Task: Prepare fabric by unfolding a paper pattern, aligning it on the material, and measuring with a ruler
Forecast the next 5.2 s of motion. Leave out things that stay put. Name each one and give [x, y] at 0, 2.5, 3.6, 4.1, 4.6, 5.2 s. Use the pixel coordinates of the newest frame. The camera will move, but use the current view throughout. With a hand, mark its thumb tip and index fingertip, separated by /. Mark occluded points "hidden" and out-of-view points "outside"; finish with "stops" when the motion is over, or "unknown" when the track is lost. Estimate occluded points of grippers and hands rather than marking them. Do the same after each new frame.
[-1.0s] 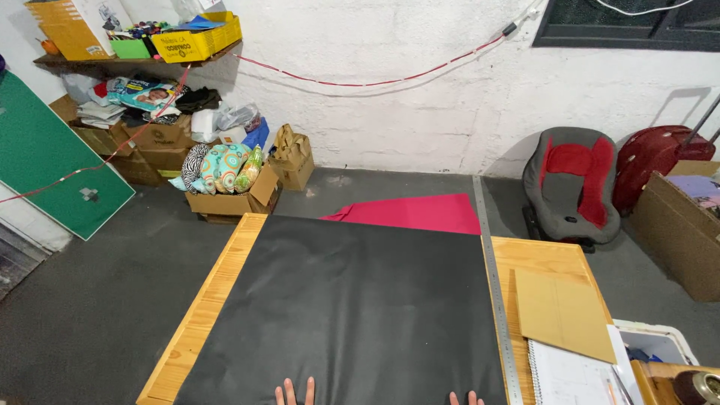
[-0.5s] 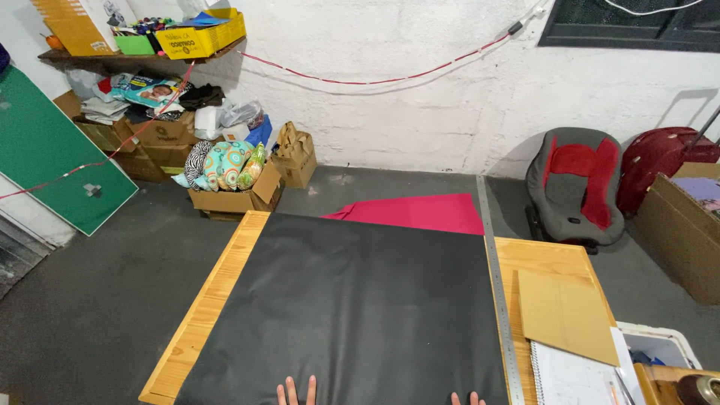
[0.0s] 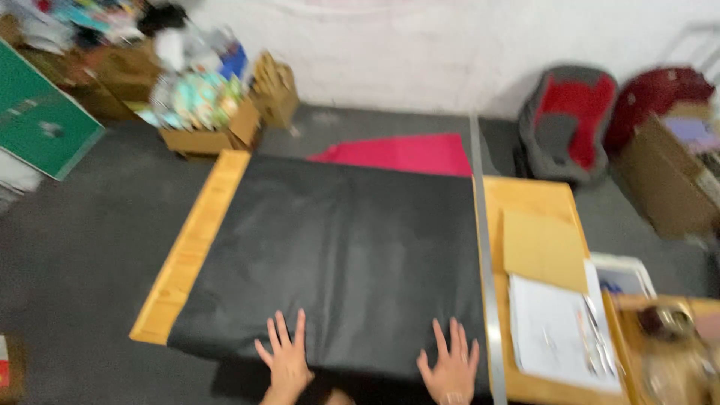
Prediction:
black faux leather sheet: [335, 268] [274, 161] [320, 248] [309, 266] stops
left hand: [310, 381]/[299, 314] [79, 220]/[86, 214] [165, 328]/[168, 329] [138, 368]/[138, 369] [139, 362]/[137, 361] [142, 364]/[136, 363]
right hand: [422, 356]/[436, 324] [519, 203]/[528, 213] [474, 311]/[484, 310] [456, 369]/[480, 382] [458, 346]/[464, 353] [454, 344]/[461, 349]

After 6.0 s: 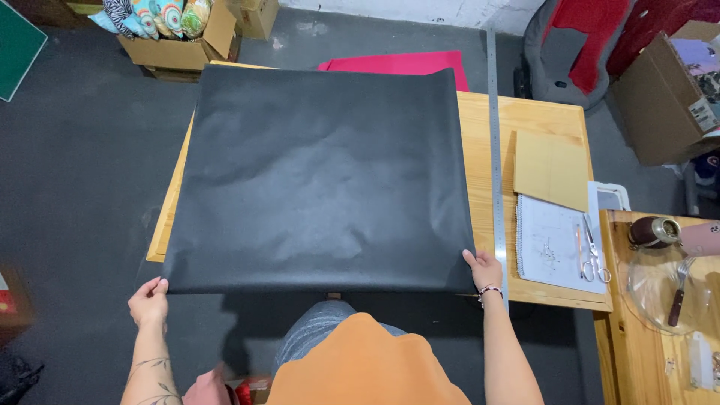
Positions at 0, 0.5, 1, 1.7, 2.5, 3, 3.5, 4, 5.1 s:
black faux leather sheet: [322, 183] [324, 183] [324, 184] [324, 184] [319, 184] [315, 183] [306, 183] [305, 185] [343, 147]
left hand: [165, 281]/[159, 278] [167, 281]/[161, 278] [167, 280]/[162, 278] [165, 281]/[162, 282] [168, 266]/[149, 272] [281, 257]/[243, 256] [301, 220]/[285, 226] [269, 232]/[273, 235] [312, 162]/[324, 176]
right hand: [464, 252]/[469, 255] [464, 252]/[468, 257] [464, 252]/[470, 256] [463, 253]/[468, 256] [448, 240]/[462, 232] [380, 252]/[355, 246] [360, 249]/[360, 223] [433, 178]/[449, 180] [478, 228]/[480, 225]

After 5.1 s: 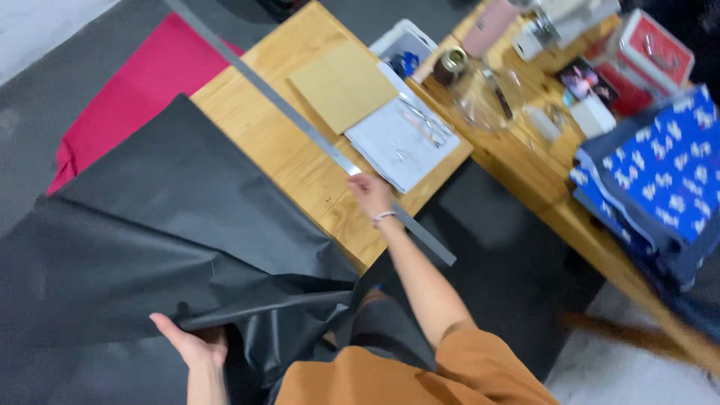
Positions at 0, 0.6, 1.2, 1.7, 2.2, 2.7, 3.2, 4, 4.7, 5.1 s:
black faux leather sheet: [169, 264] [254, 223] stops
left hand: [157, 318]/[188, 296] [346, 277]/[330, 290] [422, 213]/[409, 211] [392, 169]/[388, 151] [395, 152]/[396, 148] [391, 149]/[394, 135] [391, 164]/[391, 151] stops
right hand: [351, 184]/[350, 180] [494, 155]/[494, 149] [481, 147]/[486, 142] [416, 169]/[415, 159] [407, 153]/[404, 145] [413, 143]/[408, 137] [402, 145]/[395, 141] [411, 140]/[397, 138] [416, 152]/[409, 144] [408, 150]/[406, 142]

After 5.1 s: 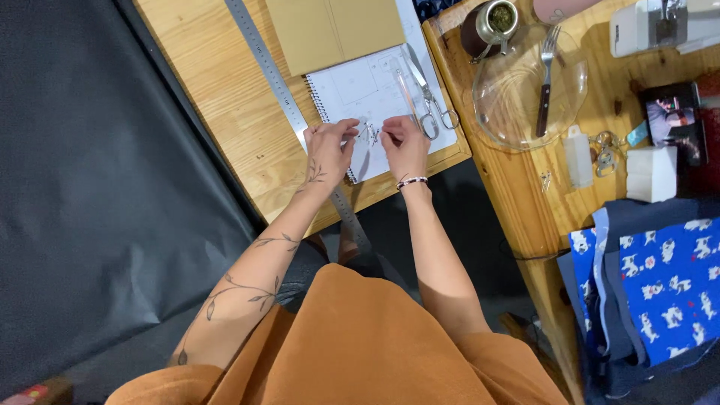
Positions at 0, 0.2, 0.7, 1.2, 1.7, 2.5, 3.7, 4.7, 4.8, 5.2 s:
bunch of metal pins: [370, 132] [370, 132] [370, 132] [370, 132] [371, 131] [373, 131] [369, 134] [337, 144] [339, 143] hidden
translucent plastic case cover: [578, 158] [578, 158] [575, 147] [375, 166] [380, 100] [395, 86] stops
small translucent pin box: hidden hidden hidden [361, 175] [296, 194] [289, 192] [289, 192] [324, 146] [327, 145] [338, 136]
left hand: [352, 141]/[359, 125] [355, 135]/[363, 123] [365, 175]/[373, 162] [364, 192]/[364, 162] [291, 197]/[297, 179] [292, 150]/[303, 141] [273, 125]/[284, 116] [322, 159]/[327, 134] [323, 159]/[330, 135] [343, 146]/[344, 123]
right hand: [383, 134]/[385, 124] [405, 139]/[406, 131] [568, 168]/[595, 153] [371, 182]/[386, 163] [367, 134]/[381, 110] [366, 139]/[379, 139] [367, 138]/[372, 139] [343, 147]/[342, 143] [343, 148]/[340, 143] [352, 131]/[344, 117]

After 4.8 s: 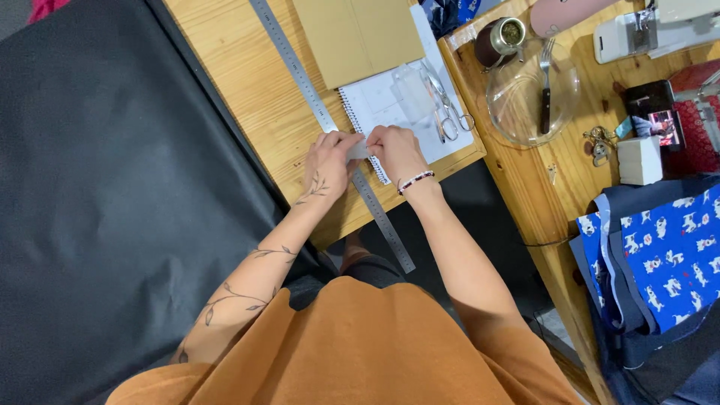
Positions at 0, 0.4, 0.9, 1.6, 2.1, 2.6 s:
small translucent pin box: [357, 150] [368, 139] [352, 154] [411, 164] [448, 188] [532, 174]
left hand: [356, 161]/[362, 139] [375, 148]/[376, 127] [366, 159]/[362, 140] [427, 172]/[427, 150] [465, 197]/[468, 177] [545, 188]/[552, 170]
right hand: [372, 151]/[370, 147] [385, 134]/[377, 121] [394, 144]/[400, 141] [473, 161]/[476, 150] [531, 172]/[541, 172] [558, 173]/[559, 176]

